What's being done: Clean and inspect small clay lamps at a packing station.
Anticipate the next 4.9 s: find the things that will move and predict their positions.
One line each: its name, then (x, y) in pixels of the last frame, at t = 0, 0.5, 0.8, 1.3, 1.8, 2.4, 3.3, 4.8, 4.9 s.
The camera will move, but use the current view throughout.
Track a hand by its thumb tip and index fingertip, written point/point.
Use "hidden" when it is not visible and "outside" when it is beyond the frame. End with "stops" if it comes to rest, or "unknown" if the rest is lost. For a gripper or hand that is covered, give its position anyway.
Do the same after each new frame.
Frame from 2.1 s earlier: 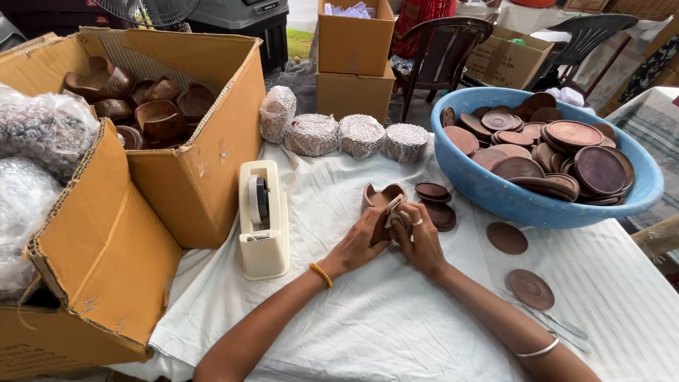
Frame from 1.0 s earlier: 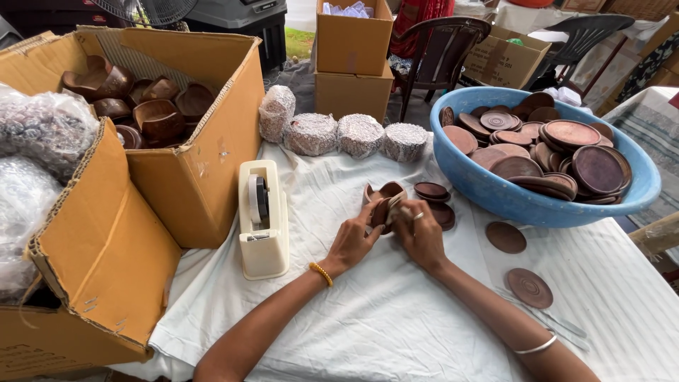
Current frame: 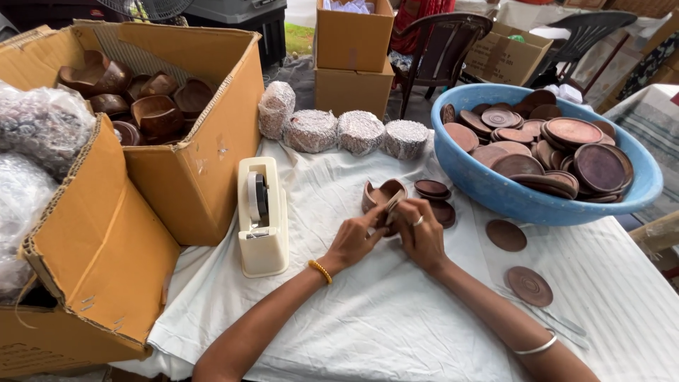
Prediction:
small beige wiping cloth: (395, 207) (399, 203) (400, 203) (387, 209) (380, 217) (385, 216) (381, 213) (390, 214) (390, 214)
left hand: (383, 230)/(386, 203) (383, 231)/(384, 203) (383, 232)/(385, 206) (384, 232)/(381, 220) (381, 232)/(375, 228) (383, 225)/(378, 218) (386, 233)/(380, 229) (384, 224)/(383, 214) (384, 225)/(382, 215)
right hand: (399, 217)/(400, 204) (401, 213)/(405, 198) (404, 212)/(406, 198) (394, 224)/(384, 209) (388, 230)/(377, 220) (391, 223)/(385, 202) (388, 231)/(379, 214) (397, 221)/(391, 202) (394, 221)/(389, 202)

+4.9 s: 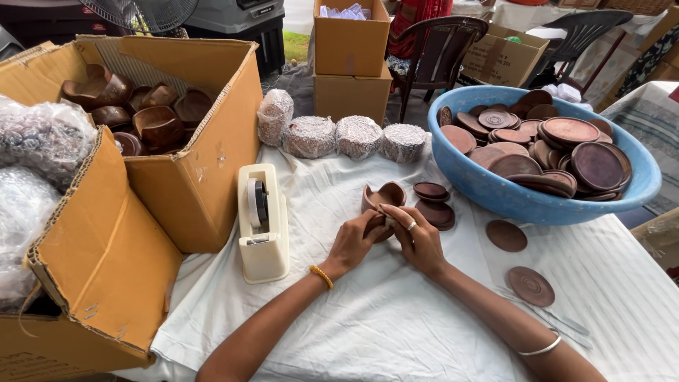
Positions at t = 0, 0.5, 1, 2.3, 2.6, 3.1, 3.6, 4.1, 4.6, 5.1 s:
small beige wiping cloth: (387, 216) (394, 219) (388, 227) (381, 227) (376, 230) (382, 236) (373, 241) (376, 229) (382, 229) (387, 211)
left hand: (382, 227)/(379, 217) (382, 225)/(377, 216) (369, 211)/(369, 200) (367, 218)/(385, 216) (370, 223)/(388, 217) (369, 225)/(381, 214) (368, 222)/(387, 214) (371, 223)/(382, 212) (366, 218)/(378, 210) (373, 205)/(388, 212)
right hand: (392, 223)/(386, 204) (393, 225)/(391, 200) (387, 232)/(386, 211) (383, 234)/(382, 218) (381, 239)/(378, 224) (387, 230)/(380, 212) (381, 246)/(368, 228) (389, 239)/(375, 222) (394, 234)/(380, 209) (389, 227)/(380, 205)

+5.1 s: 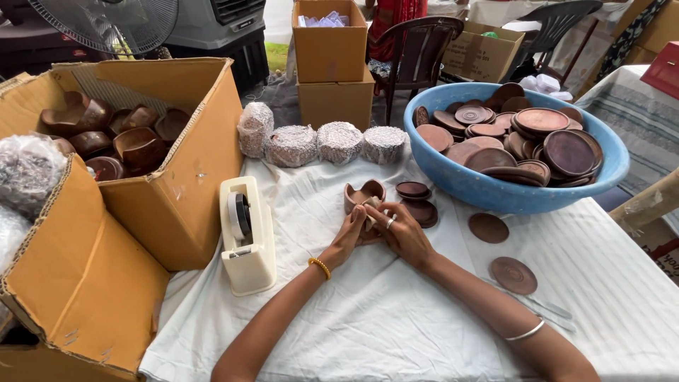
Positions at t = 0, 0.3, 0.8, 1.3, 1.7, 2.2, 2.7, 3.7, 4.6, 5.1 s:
small beige wiping cloth: (372, 212) (380, 206) (366, 217) (359, 229) (373, 213) (363, 223) (386, 214) (379, 211) (383, 214) (387, 216)
left hand: (359, 208)/(376, 213) (364, 211)/(380, 212) (370, 215)/(380, 208) (375, 232)/(373, 226) (377, 232)/(377, 222) (373, 233)/(372, 230) (378, 223)/(374, 210) (374, 226)/(375, 219) (376, 227)/(376, 215) (375, 222)/(376, 211)
right hand: (376, 228)/(365, 207) (389, 224)/(377, 199) (375, 237)/(360, 219) (380, 240)/(355, 227) (390, 229)/(371, 205) (380, 232)/(359, 216) (391, 220)/(384, 201) (388, 223)/(378, 194) (390, 225)/(381, 200) (391, 221)/(384, 203)

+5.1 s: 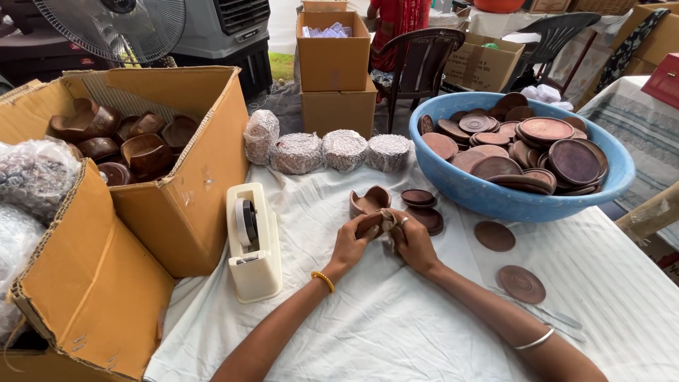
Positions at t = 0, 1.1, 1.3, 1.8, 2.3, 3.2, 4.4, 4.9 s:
round brown clay dish: (368, 225) (364, 225) (362, 223) (367, 240) (364, 236) (351, 207) (373, 208) (358, 207)
small beige wiping cloth: (388, 222) (385, 230) (385, 234) (370, 229) (363, 252) (370, 251) (376, 253) (359, 242)
left hand: (377, 228)/(377, 217) (372, 220)/(362, 213) (372, 217)/(357, 206) (347, 212)/(387, 212) (344, 211)/(393, 219) (351, 197)/(344, 189) (371, 204)/(371, 197) (431, 240)/(414, 220)
right hand: (393, 227)/(385, 209) (387, 231)/(382, 209) (387, 236)/(380, 215) (380, 241)/(367, 219) (374, 259)/(357, 245) (378, 254)/(366, 238) (378, 254)/(369, 238) (374, 257)/(360, 240)

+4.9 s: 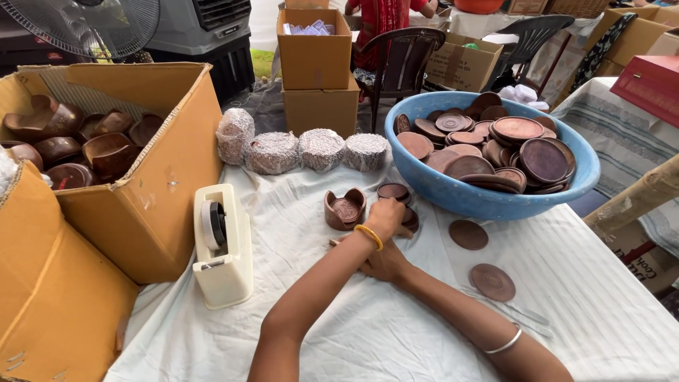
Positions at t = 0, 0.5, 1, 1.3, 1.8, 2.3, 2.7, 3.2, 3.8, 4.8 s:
round brown clay dish: (393, 191) (393, 191) (393, 190) (394, 197) (364, 185) (311, 211) (318, 231) (327, 241) (304, 227) (297, 232)
small beige wiping cloth: (336, 243) (337, 248) (335, 248) (335, 246) (355, 238) (347, 229) (339, 244) (349, 230) (337, 217) (328, 248)
left hand: (410, 239)/(394, 219) (408, 228)/(403, 218) (416, 219)/(402, 194) (398, 208)/(400, 207) (366, 185)/(360, 178) (311, 198)/(325, 208) (325, 211)/(343, 212) (333, 225)/(351, 218) (347, 238)/(330, 200) (312, 215)/(333, 213)
right hand: (352, 257)/(338, 240) (351, 261)/(339, 239) (350, 262)/(339, 240) (352, 256)/(341, 239) (356, 238)/(353, 225) (356, 235)/(353, 229) (346, 243)/(339, 225) (355, 232)/(351, 218) (342, 217)/(337, 206) (330, 251)/(323, 242)

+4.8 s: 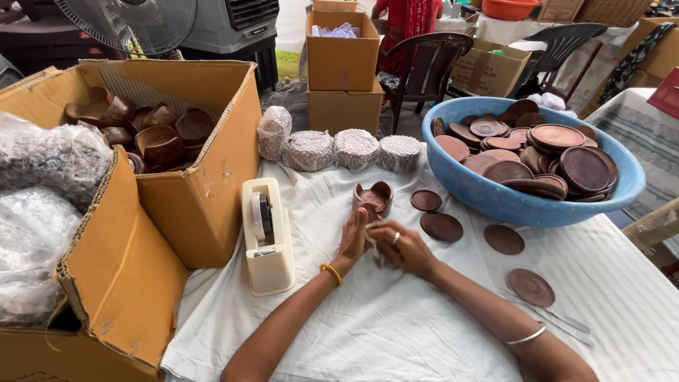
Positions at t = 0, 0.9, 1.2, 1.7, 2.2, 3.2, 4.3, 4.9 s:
round brown clay dish: (365, 220) (365, 225) (374, 237) (368, 231) (370, 232) (364, 227) stops
small beige wiping cloth: (375, 240) (375, 240) (384, 228) (377, 225) (381, 236) (372, 240) stops
left hand: (360, 208)/(375, 208) (353, 207)/(375, 215) (372, 218)/(380, 222) (359, 210)/(378, 220) (362, 210)/(374, 221) (353, 205)/(372, 219) (346, 202)/(374, 216) (346, 203)/(373, 217)
right hand: (376, 243)/(370, 234) (377, 241)/(373, 232) (385, 228)/(385, 217) (382, 229)/(378, 216) (383, 226)/(379, 218) (373, 238)/(369, 226) (377, 231)/(371, 223) (374, 241)/(367, 235)

